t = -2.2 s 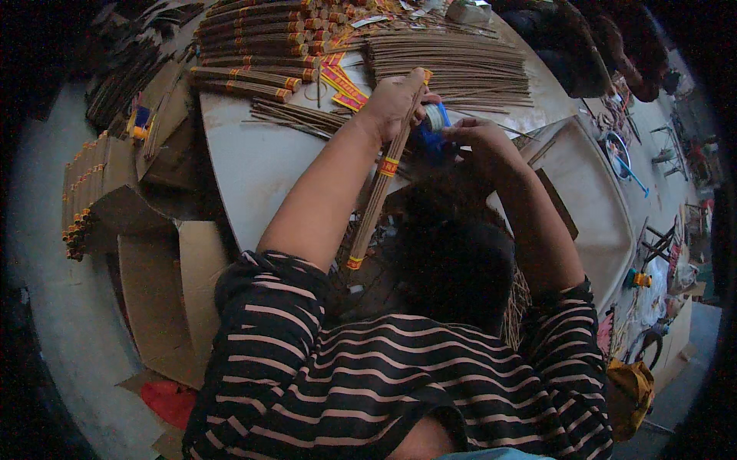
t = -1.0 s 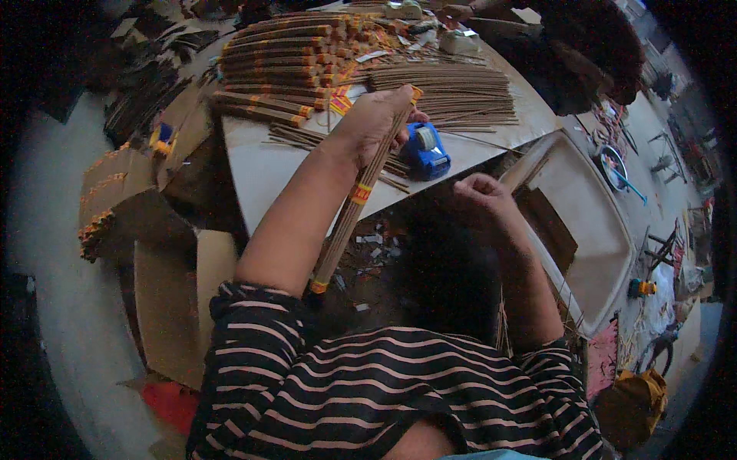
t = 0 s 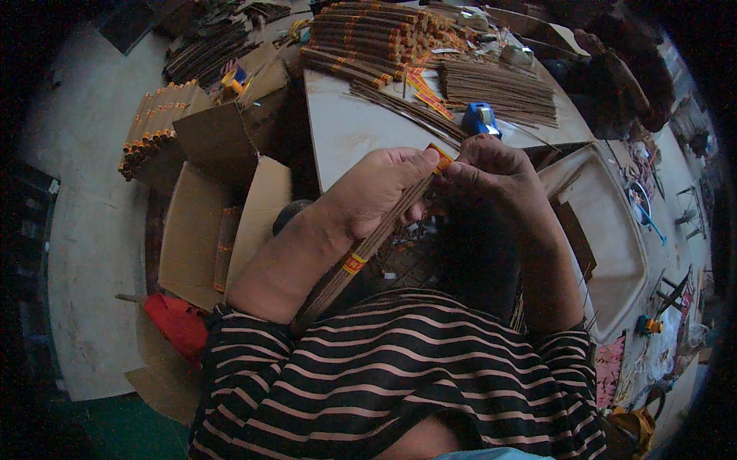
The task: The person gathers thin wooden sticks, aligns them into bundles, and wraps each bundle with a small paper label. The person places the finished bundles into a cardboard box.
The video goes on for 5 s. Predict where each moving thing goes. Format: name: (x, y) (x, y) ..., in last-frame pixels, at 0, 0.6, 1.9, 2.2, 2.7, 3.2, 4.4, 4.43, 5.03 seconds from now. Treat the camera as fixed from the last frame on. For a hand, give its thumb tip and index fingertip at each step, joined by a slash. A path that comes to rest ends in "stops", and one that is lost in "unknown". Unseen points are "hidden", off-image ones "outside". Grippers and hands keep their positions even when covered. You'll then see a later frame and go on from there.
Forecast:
stick bundle with red-yellow labels: (356, 261) (368, 269) (385, 273) (373, 273) (373, 284) (380, 283) (340, 112) (347, 116) (361, 157)
left hand: (432, 150)/(442, 177) (435, 165)/(449, 191) (428, 168)/(452, 196) (430, 169)/(447, 194) (429, 171)/(444, 197) (418, 152)/(447, 192) (316, 44)/(321, 56) (317, 44)/(323, 57) (331, 72)/(333, 95)
right hand: (452, 166)/(459, 178) (451, 183)/(464, 184) (447, 202)/(439, 181) (465, 173)/(455, 137) (444, 186)/(430, 170) (433, 168)/(432, 175) (417, 181)/(424, 159) (409, 179)/(419, 151) (380, 226)/(385, 216)

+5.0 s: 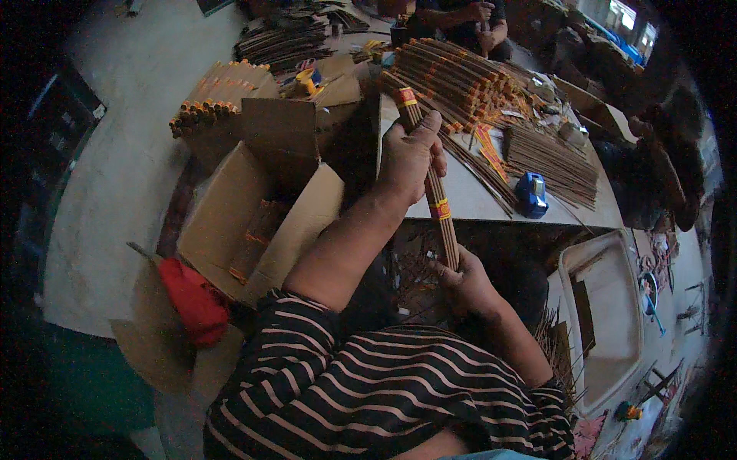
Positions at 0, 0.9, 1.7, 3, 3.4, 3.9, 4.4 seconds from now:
stick bundle with red-yellow labels: (436, 198) (251, 184) (288, 245) hidden hidden hidden hidden
left hand: (437, 114)/(429, 134) (272, 98)/(270, 107) (285, 246)/(282, 243) (443, 162)/(446, 163) (439, 168)/(442, 170) stops
right hand: (431, 264)/(436, 256) (430, 227)/(429, 231) (427, 233)/(427, 238) (558, 167)/(559, 154) (560, 167)/(560, 163) (561, 165)/(563, 159) (556, 170)/(557, 168)

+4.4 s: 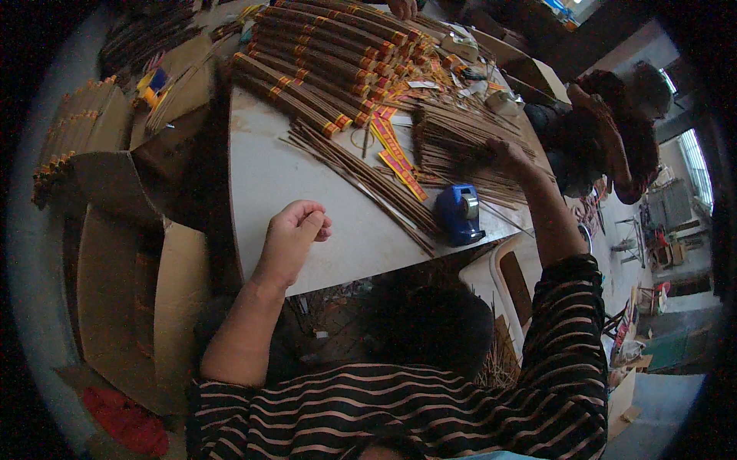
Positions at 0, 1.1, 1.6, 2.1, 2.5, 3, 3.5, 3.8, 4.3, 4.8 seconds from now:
bunch of unlabeled thin wooden sticks: (470, 145) (328, 247) (304, 190) (297, 176) (283, 265) (287, 308) (235, 268) (219, 283) (303, 304) (315, 283)
left hand: (318, 214)/(325, 213) (298, 181)/(313, 171) (357, 150)/(337, 113) (328, 107)/(320, 115) (219, 128)/(236, 145) (245, 192)/(259, 227) (111, 176)/(134, 199) (99, 153)/(118, 171) (284, 261)/(301, 234) (293, 267)/(320, 224)
right hand: (486, 157)/(487, 152) (342, 296)/(354, 289) (285, 225)/(291, 206) (293, 226)/(299, 215) (309, 324)/(310, 310) (282, 302)/(270, 272) (352, 325)/(343, 320) (344, 315)/(347, 290) (332, 358)/(321, 349) (346, 336)/(325, 328)

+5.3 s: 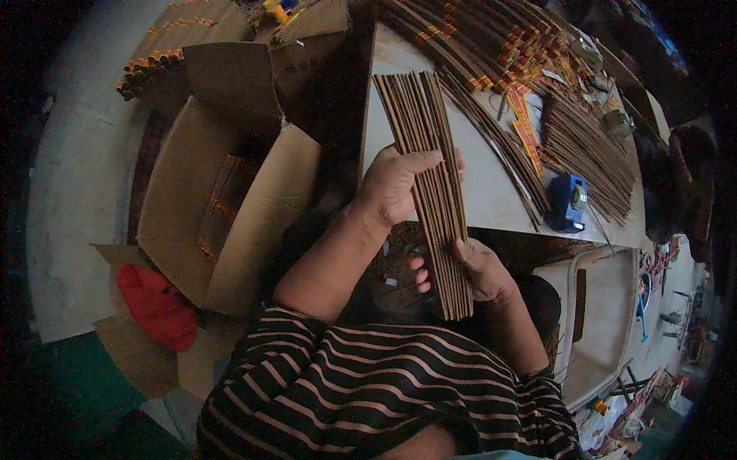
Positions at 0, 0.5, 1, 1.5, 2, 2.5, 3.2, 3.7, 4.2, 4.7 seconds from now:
bunch of unlabeled thin wooden sticks: (435, 193) (432, 192) (422, 184) (499, 105) (461, 87) (459, 92) (454, 135) (443, 142) (418, 131) (404, 128)
left hand: (436, 156)/(451, 150) (430, 151)/(445, 147) (425, 126)/(428, 127) (561, 138)/(545, 110) (527, 106)/(514, 109) (497, 45)/(485, 66) (432, 12)/(438, 47) (443, 62)/(444, 97) (437, 96)/(435, 127) (407, 93)/(414, 124)
right hand: (460, 239)/(425, 242) (466, 231)/(427, 238) (428, 249)/(428, 236) (461, 160)/(459, 142) (444, 167)/(444, 149) (438, 194)/(445, 190) (454, 233)/(459, 226) (451, 227)/(454, 209) (451, 198)/(461, 189) (444, 193)/(453, 185)

